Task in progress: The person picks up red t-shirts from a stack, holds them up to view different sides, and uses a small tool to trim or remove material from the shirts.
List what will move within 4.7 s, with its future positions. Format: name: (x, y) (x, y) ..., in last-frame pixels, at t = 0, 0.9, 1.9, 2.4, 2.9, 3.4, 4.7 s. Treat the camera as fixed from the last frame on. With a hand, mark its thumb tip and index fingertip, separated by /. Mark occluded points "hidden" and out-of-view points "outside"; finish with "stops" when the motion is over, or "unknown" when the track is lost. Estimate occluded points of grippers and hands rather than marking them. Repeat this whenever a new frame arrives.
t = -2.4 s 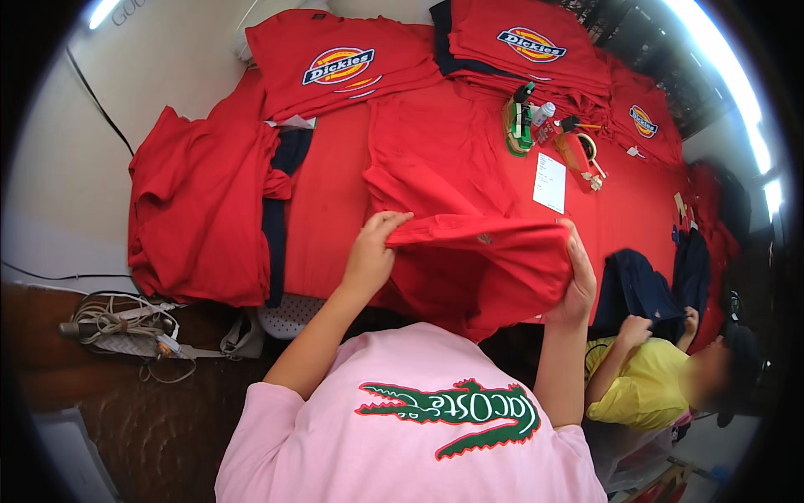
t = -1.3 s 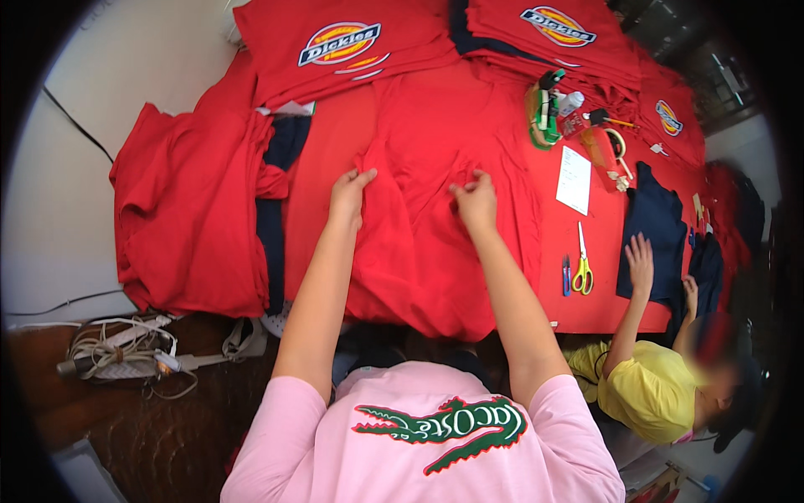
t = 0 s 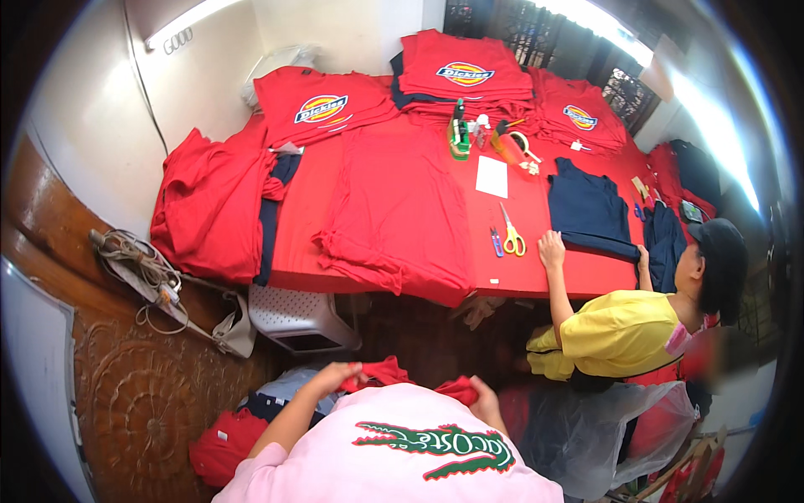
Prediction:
red Dickies sleeveless shirt: (402, 376) (382, 207) (386, 233) (387, 232) (387, 232) (390, 235) (380, 197)
left hand: (361, 365)/(364, 380) (281, 153)/(324, 162) (311, 234)/(313, 243) (372, 236)/(365, 208) (312, 253)/(302, 247) (298, 257)/(296, 262) (347, 245)/(350, 237)
right hand: (470, 383)/(463, 381) (496, 173)/(486, 166) (465, 225)/(469, 228) (413, 238)/(418, 213) (469, 261)/(478, 256) (487, 254)/(489, 256) (392, 261)/(392, 249)

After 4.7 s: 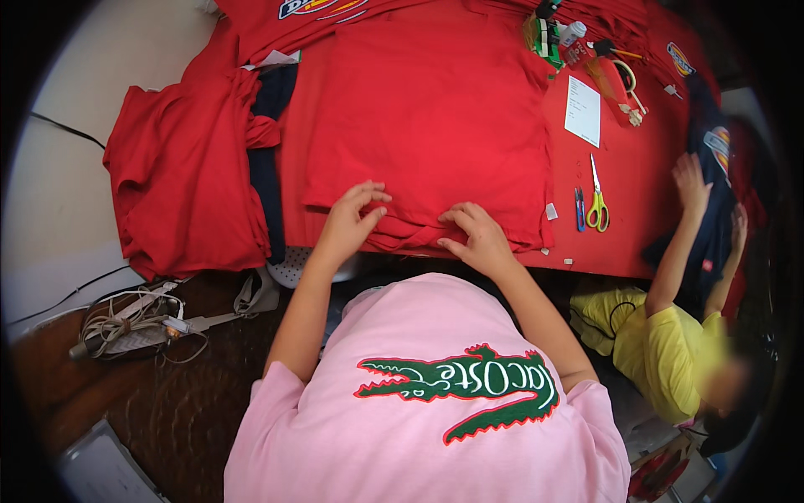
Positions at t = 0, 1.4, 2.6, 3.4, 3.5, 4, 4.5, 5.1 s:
red Dickies sleeveless shirt: (430, 138) (426, 164) (466, 120) (504, 191) (606, 166) (744, 400) (497, 248) (481, 146)
left hand: (382, 212)/(386, 198) (366, 196)/(354, 160) (437, 191)/(452, 191) (197, 186)/(197, 193) (83, 150)/(87, 164) unknown
right hand: (448, 237)/(449, 219) (480, 117)/(459, 120) (626, 91)/(518, 16) (677, 259)/(675, 229) (754, 233)/(754, 214) unknown

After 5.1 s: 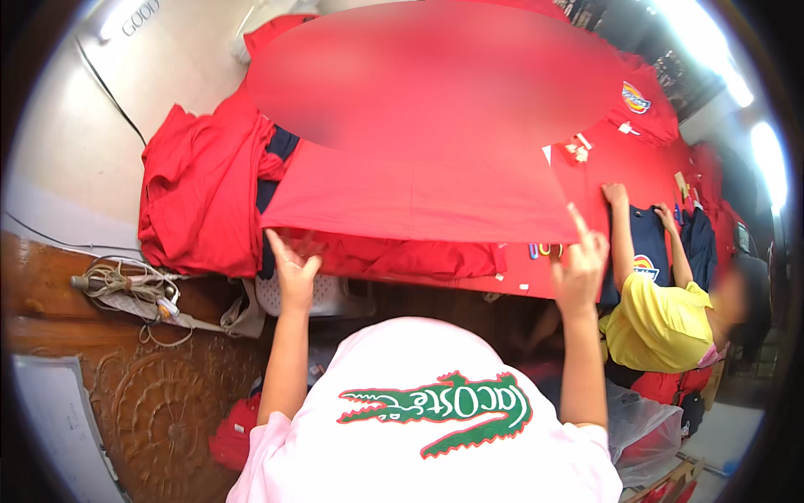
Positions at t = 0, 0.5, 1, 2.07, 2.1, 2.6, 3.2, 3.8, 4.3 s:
red Dickies sleeveless shirt: (421, 170) (405, 188) (402, 194) (414, 196) stops
left hand: (318, 256)/(266, 223) (302, 250)/(297, 245) (304, 242)/(309, 244) (355, 186)/(337, 161) (354, 185)/(336, 162) (400, 189)/(399, 176) (405, 204)/(395, 169) (393, 197)/(379, 165) (399, 202)/(393, 173)
right hand: (555, 248)/(567, 250) (503, 277)/(503, 269) (503, 292)/(496, 287) (469, 217)/(483, 195) (471, 218)/(485, 197) (531, 251)/(541, 242) (454, 171)/(460, 149) (462, 183)/(474, 162) (444, 209)/(466, 184)

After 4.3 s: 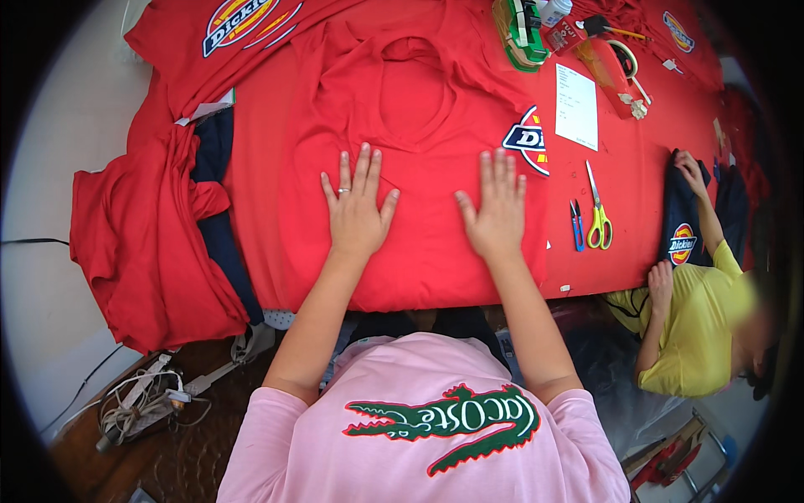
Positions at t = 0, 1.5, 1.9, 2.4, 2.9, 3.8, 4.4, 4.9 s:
red Dickies sleeveless shirt: (421, 189) (411, 169) (484, 232) (538, 468) (736, 264) (410, 196) (406, 181) (403, 177)
left hand: (395, 192)/(378, 152) (290, 259)/(284, 263) (345, 296)/(339, 287) (440, 334)/(423, 285) unknown
right hand: (461, 191)/(489, 153) (374, 295)/(317, 267) (391, 319)/(338, 294) unknown

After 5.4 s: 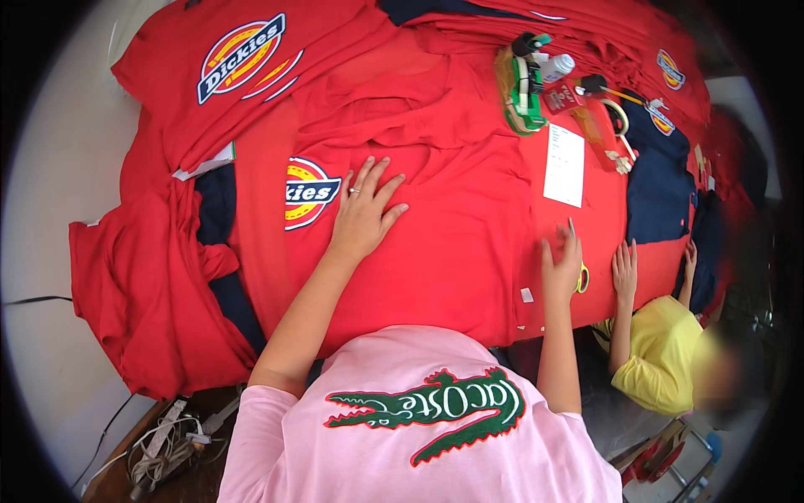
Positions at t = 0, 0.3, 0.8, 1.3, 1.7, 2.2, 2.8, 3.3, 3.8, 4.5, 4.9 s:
red Dickies sleeveless shirt: (408, 233) (425, 236) (424, 294) (423, 321) (451, 334) (455, 327) (436, 301) (433, 253) (430, 255) (463, 321) (488, 395)
small blue thread snips: (558, 271) (556, 267) (506, 316) (494, 369) (518, 387) (530, 367) (521, 325) (546, 265) (552, 272) stops
left hand: (405, 208)/(401, 176) (409, 200)/(399, 190) (438, 314)/(445, 297) (451, 347)/(456, 326) (468, 358)/(465, 356) (484, 352)/(481, 357) (475, 349)/(470, 349) (415, 366)/(403, 337) (394, 274)/(397, 261) (403, 177)/(411, 155) (379, 333)/(427, 296)
right hand: (544, 241)/(559, 227) (552, 273)/(559, 264) (510, 313)/(510, 292) (488, 363)/(495, 353) (498, 386)/(513, 365) (512, 363)/(520, 349) (502, 322)/(509, 304) (541, 256)/(551, 242) (400, 241)/(412, 248) (517, 431)/(509, 415) (515, 432)/(506, 427)

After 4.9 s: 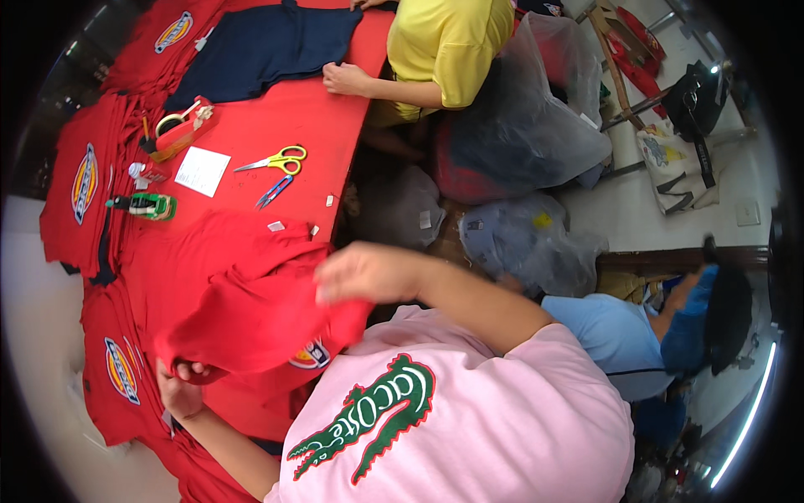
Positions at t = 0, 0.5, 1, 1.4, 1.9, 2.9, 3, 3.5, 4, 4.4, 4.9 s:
red Dickies sleeveless shirt: (264, 321) (398, 301) (409, 288) (375, 331) (287, 390) (206, 337) (205, 338) (212, 346) (214, 358) (195, 360) (194, 354)
left hand: (166, 381)/(173, 345) (256, 413)/(270, 356) (284, 365)/(311, 316) (313, 388)/(318, 368) (269, 479)/(280, 448) (156, 413)/(167, 362) (156, 416)/(167, 365) (205, 373)/(205, 335) (228, 359)/(214, 320) (207, 352)/(191, 324) (158, 423)/(156, 386)
right hand: (319, 301)/(322, 306) (491, 265)/(493, 255) (514, 264)/(494, 264) (458, 258)/(429, 278) (303, 281)/(318, 304) (156, 198)/(172, 254) (154, 201)/(171, 254) (196, 328)/(203, 318) (213, 336)/(213, 334) (183, 332)/(183, 326) (156, 227)/(166, 266)

